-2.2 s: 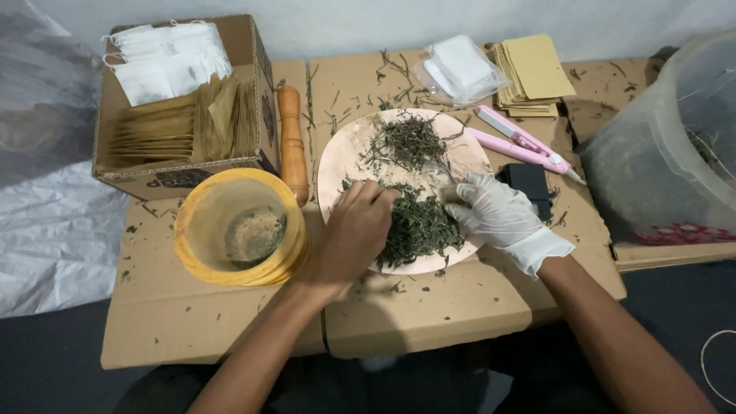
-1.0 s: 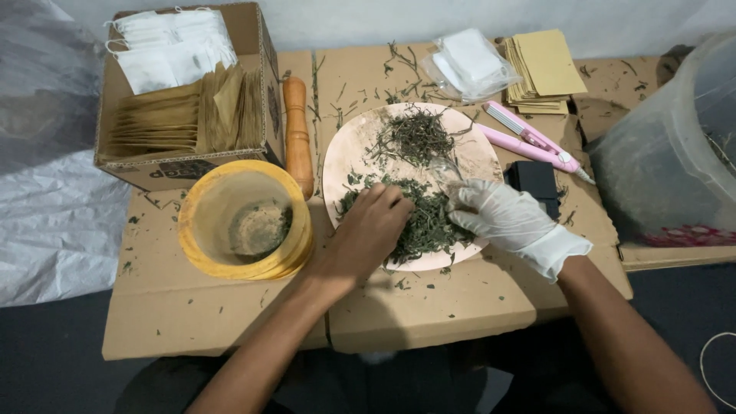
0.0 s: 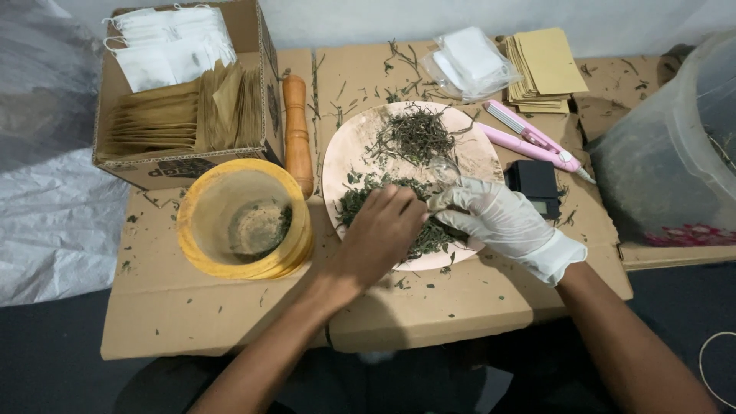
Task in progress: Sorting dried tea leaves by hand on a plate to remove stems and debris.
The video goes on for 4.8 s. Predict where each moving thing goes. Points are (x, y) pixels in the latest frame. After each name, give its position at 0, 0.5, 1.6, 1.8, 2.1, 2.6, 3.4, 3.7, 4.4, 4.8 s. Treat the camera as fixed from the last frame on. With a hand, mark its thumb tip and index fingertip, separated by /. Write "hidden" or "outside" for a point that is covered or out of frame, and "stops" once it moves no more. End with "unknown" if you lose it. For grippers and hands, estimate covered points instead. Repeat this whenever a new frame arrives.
left hand: (423, 220)/(419, 217) (418, 211)/(414, 210) (408, 221)/(402, 216) (406, 217)/(402, 212) (399, 211)/(402, 212) (410, 202)/(410, 207) (426, 210)/(424, 204) (416, 209)/(418, 201) (406, 207)/(400, 210) (421, 222)/(408, 216)
right hand: (423, 218)/(427, 201) (433, 206)/(441, 200) (426, 220)/(429, 207) (425, 217)/(431, 210) (420, 206)/(426, 202) (424, 206)/(427, 200) (435, 206)/(436, 204) (429, 208)/(429, 204) (463, 153)/(462, 126) (426, 221)/(426, 208)

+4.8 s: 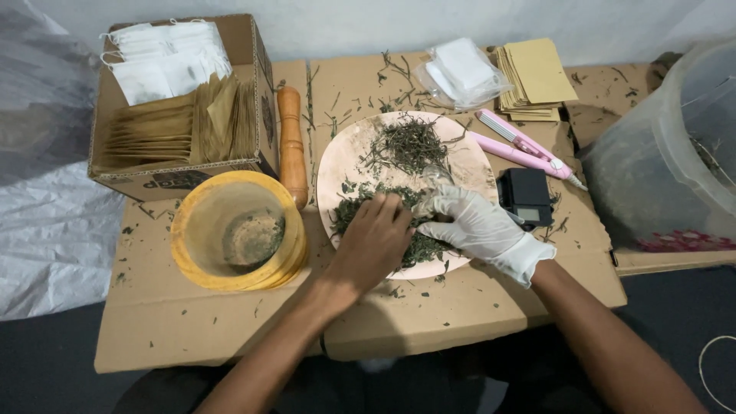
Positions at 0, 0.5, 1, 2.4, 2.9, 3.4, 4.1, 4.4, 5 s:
left hand: (415, 232)/(403, 226) (415, 225)/(406, 226) (406, 217)/(401, 220) (425, 216)/(424, 212) (403, 218)/(397, 226) (402, 211)/(399, 211) (419, 223)/(417, 221) (412, 214)/(411, 214) (407, 216)/(409, 218)
right hand: (420, 231)/(420, 218) (416, 218)/(426, 214) (431, 231)/(429, 211) (427, 212)/(431, 212) (445, 175)/(450, 171) (443, 197)/(440, 188) (430, 227)/(440, 224) (422, 216)/(428, 212) (433, 215)/(430, 216)

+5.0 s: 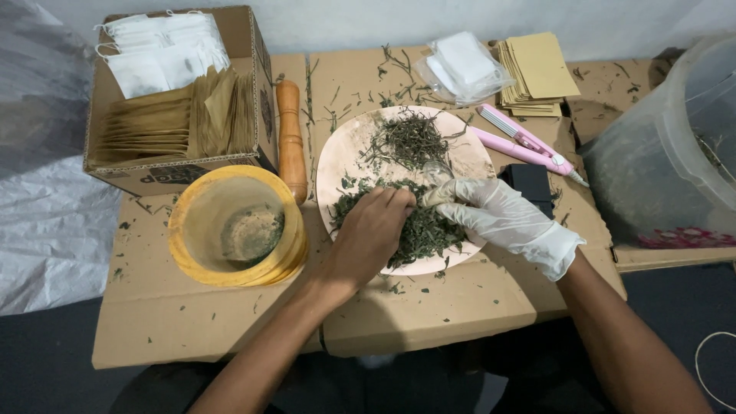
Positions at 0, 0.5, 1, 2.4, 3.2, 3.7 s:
pile of dried green tea leaves: (414, 225) (415, 225) (413, 235) (437, 216) (419, 235) (414, 230)
left hand: (406, 211)/(409, 213) (414, 203)/(415, 198) (415, 198)/(416, 195) (399, 215)/(393, 224) (432, 221)/(423, 206) (413, 208)/(417, 203)
right hand: (433, 210)/(430, 211) (434, 202)/(430, 195) (408, 210)/(411, 194) (248, 198)/(235, 189) (412, 203)/(414, 194) (428, 201)/(435, 210)

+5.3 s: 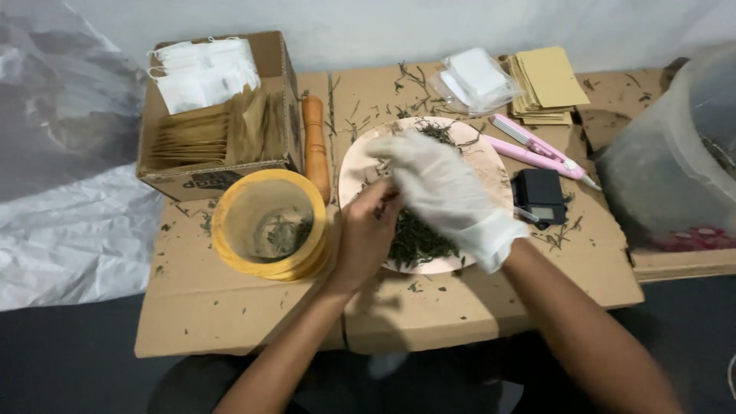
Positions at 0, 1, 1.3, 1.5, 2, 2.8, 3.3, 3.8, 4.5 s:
pile of dried green tea leaves: (414, 236) (427, 220) (422, 218) (422, 216) (421, 216) (426, 216) (425, 221) (422, 223) (413, 237)
left hand: (399, 201)/(397, 191) (419, 242)/(406, 222) (407, 243)/(405, 223) (412, 236)/(408, 219) (438, 214)/(441, 183) (423, 206)/(419, 209) (421, 208)/(416, 217) (412, 201)/(415, 204) (405, 201)/(405, 200)
right hand: (379, 172)/(358, 162) (450, 215)/(455, 200) (453, 232)/(451, 207) (454, 223)/(453, 207) (439, 220)/(439, 207) (445, 202)/(450, 190) (361, 161)/(360, 138) (382, 166)/(370, 158) (320, 179)/(316, 153)

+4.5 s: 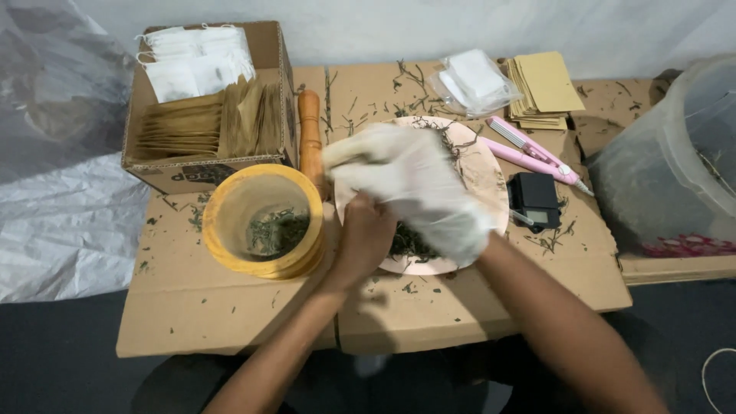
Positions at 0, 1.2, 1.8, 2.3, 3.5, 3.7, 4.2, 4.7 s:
pile of dried green tea leaves: (409, 239) (417, 217) (422, 218) (411, 227) (416, 215) (418, 215) (419, 215) (412, 210)
left hand: (402, 202)/(402, 201) (420, 220)/(412, 225) (427, 219)/(421, 222) (436, 220)/(417, 219) (422, 242)/(412, 236) (429, 241)/(419, 229) (429, 227)/(423, 226) (436, 225)/(442, 223)
right hand: (320, 178)/(316, 151) (435, 229)/(441, 225) (433, 216)/(435, 211) (387, 193)/(390, 185) (441, 229)/(447, 224) (440, 223)/(448, 217) (434, 226)/(445, 226) (439, 235)/(451, 236)

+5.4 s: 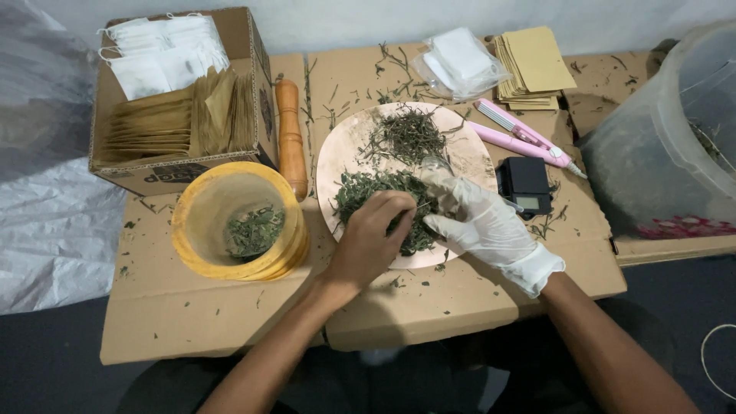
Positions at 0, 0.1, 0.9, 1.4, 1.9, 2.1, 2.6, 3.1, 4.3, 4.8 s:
pile of dried green tea leaves: (398, 206) (397, 205) (406, 211) (408, 211) (401, 205) (405, 207) (401, 205) (399, 203) (411, 213) (416, 215)
left hand: (413, 212)/(419, 208) (415, 213)/(420, 210) (401, 207)/(397, 200) (382, 215)/(401, 201) (404, 218)/(401, 213) (403, 224)/(400, 216) (421, 217)/(418, 201) (428, 225)/(417, 218) (409, 152)/(406, 149) (404, 200)/(401, 198)
right hand: (419, 221)/(420, 203) (414, 220)/(416, 205) (430, 197)/(433, 190) (442, 175)/(444, 170) (421, 234)/(416, 224) (431, 222)/(431, 211) (437, 209)/(438, 202) (434, 199)/(438, 196) (431, 200)/(437, 196) (425, 185)/(430, 174)

